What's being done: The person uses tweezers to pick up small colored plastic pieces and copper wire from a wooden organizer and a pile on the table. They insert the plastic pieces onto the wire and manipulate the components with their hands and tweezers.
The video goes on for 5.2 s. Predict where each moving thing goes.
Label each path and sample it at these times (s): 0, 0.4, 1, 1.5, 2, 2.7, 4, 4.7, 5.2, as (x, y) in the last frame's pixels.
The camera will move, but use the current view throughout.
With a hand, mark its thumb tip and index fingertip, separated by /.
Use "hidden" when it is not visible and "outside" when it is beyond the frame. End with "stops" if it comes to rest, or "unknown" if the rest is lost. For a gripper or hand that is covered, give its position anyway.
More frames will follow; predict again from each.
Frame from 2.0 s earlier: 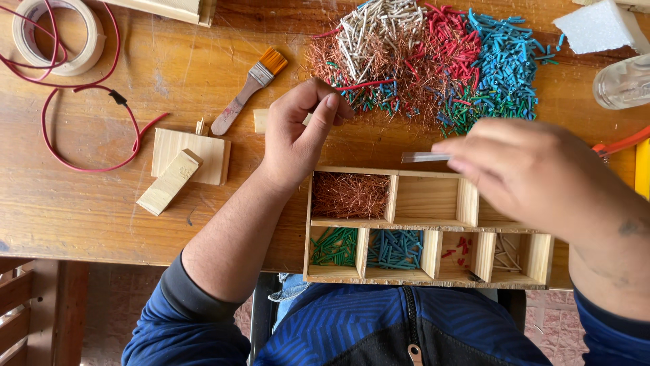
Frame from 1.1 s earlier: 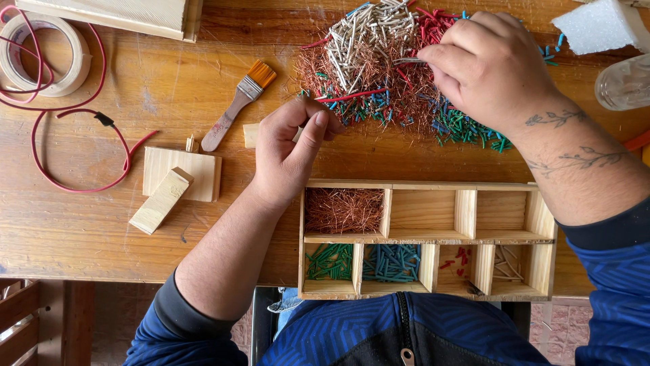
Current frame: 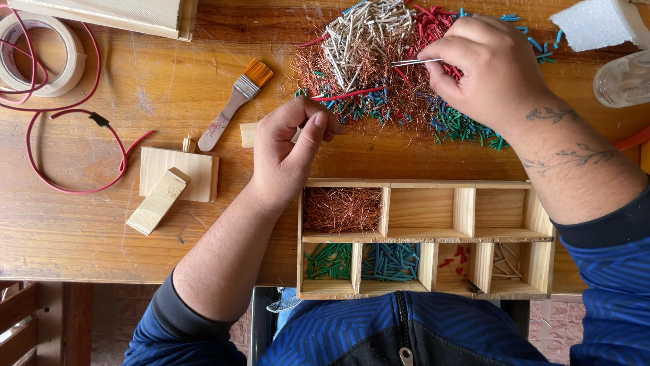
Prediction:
metal tweezers: (427, 61) (427, 61) (438, 51) (425, 72) (441, 44) (414, 42) (415, 41) (420, 33) (421, 34)
left hand: (323, 115)/(335, 132) (323, 115)/(337, 133) (323, 115)/(337, 132) (324, 114)/(335, 128) (329, 117)/(340, 131) stops
right hand: (430, 56)/(424, 57) (429, 57)/(423, 56) (444, 43)/(438, 47) (439, 70)/(431, 68) (443, 45)/(446, 32) (414, 38)/(407, 40) (414, 42)/(409, 39) (424, 29)/(422, 27) (421, 35)/(418, 30)

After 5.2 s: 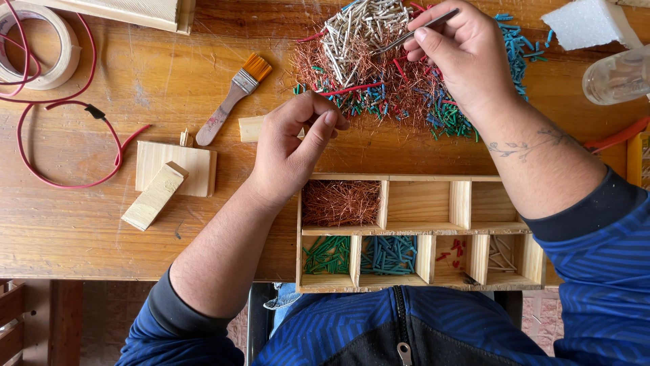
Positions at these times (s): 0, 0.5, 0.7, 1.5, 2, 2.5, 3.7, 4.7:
metal tweezers: (416, 32) (413, 33) (413, 33) (412, 37) (409, 35) (417, 88) (368, 147) (306, 127)
left hand: (332, 113)/(342, 127) (333, 113)/(343, 127) (333, 114)/(342, 127) (333, 115)/(341, 129) (334, 117)/(342, 128) (347, 125)/(343, 95) (343, 145)/(351, 143) (276, 111)/(292, 119)
right hand: (416, 32)/(414, 28) (413, 33)/(409, 29) (412, 31)/(408, 30) (409, 39)/(412, 31) (408, 33)/(412, 29) (403, 97)/(413, 90) (371, 155)/(377, 156) (315, 130)/(324, 140)

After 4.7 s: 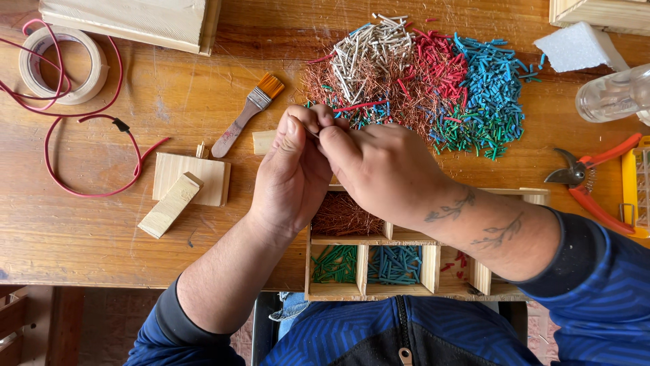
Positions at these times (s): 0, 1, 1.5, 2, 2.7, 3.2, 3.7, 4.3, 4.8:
metal tweezers: (321, 140) (387, 163) (391, 157) (392, 155) (439, 77) (416, 74) (416, 74) (428, 67) (413, 73)
left hand: (295, 126)/(309, 132) (364, 168)/(348, 166) (373, 165)/(370, 168) (375, 162)/(369, 160) (341, 129)/(340, 114) (350, 137)/(353, 128) stops
right hand: (329, 143)/(337, 152) (377, 168)/(391, 155) (399, 155)/(390, 148) (399, 147)/(397, 145) (423, 82)/(432, 79) (404, 78)/(410, 76) (405, 76)/(411, 77) (417, 68)/(423, 69) (404, 77)/(407, 75)

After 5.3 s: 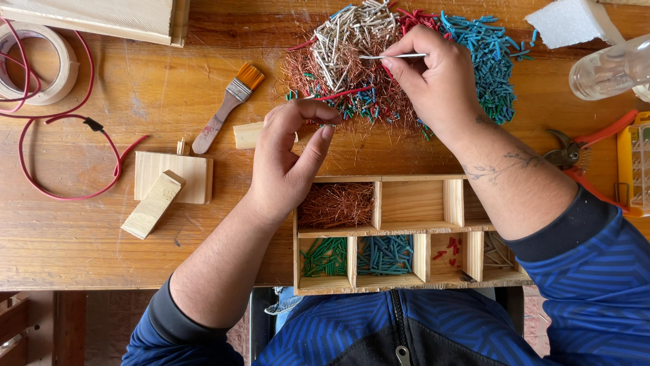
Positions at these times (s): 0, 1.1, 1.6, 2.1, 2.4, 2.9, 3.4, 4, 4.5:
metal tweezers: (396, 56) (427, 196) (417, 213) (419, 212) (420, 214) (386, 256) (388, 250) (444, 127) (415, 66)
left hand: (329, 128)/(333, 119) (380, 206)/(363, 179) (369, 198)/(363, 192) (371, 196)/(360, 199) (371, 196)/(361, 201) (361, 195)/(348, 200) (370, 197)/(363, 187) (350, 161)/(352, 159) (322, 117)/(321, 128)
right hand: (385, 58)/(387, 58) (419, 204)/(420, 198) (410, 217)/(412, 213) (411, 216)/(413, 212) (413, 217)/(414, 213) (385, 264)/(383, 257) (377, 250)/(380, 248) (434, 134)/(436, 122) (410, 72)/(414, 67)

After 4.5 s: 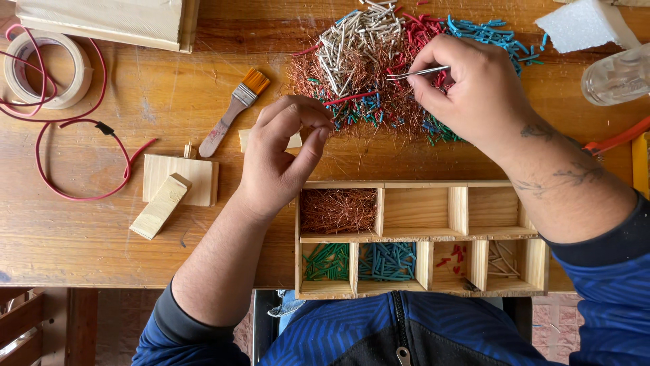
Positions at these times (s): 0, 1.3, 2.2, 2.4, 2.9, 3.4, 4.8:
metal tweezers: (420, 72) (424, 68) (434, 189) (451, 206) (461, 173) (447, 181) (526, 243)
short red plastic wire sleeve: (393, 77) (398, 80) (370, 188) (380, 199) (333, 149) (364, 181) (454, 248)
left hand: (325, 125)/(324, 135) (339, 136)/(336, 142) (373, 192)/(374, 182) (376, 206)/(381, 200) (330, 155)/(334, 149) (368, 184)/(360, 181) (363, 182)/(358, 170)
right hand: (416, 78)/(420, 74) (412, 71)/(420, 71) (425, 202)/(433, 192) (445, 218)/(455, 207) (447, 182)/(458, 171) (441, 187)/(450, 180) (518, 252)/(526, 242)

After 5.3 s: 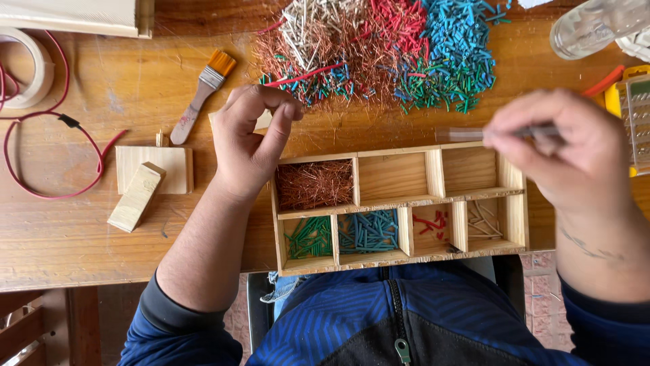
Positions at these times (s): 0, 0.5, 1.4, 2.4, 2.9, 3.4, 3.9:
metal tweezers: (498, 133) (429, 48) (404, 50) (434, 13) (427, 38) (361, 155) (336, 178)
small pinch of copper wire strands: hidden hidden hidden hidden (381, 49) (322, 172) (311, 189)
left hand: (290, 103)/(294, 120) (288, 108)/(291, 123) (292, 110)/(295, 121) (289, 105)/(292, 120) (267, 91)/(280, 109) (261, 89)/(274, 105) (312, 168)/(320, 165)
right hand: (492, 140)/(500, 128) (422, 52)/(423, 48) (406, 54)/(405, 49) (437, 12)/(435, 11) (424, 40)/(421, 40) (361, 153)/(358, 158) (339, 177)/(340, 175)

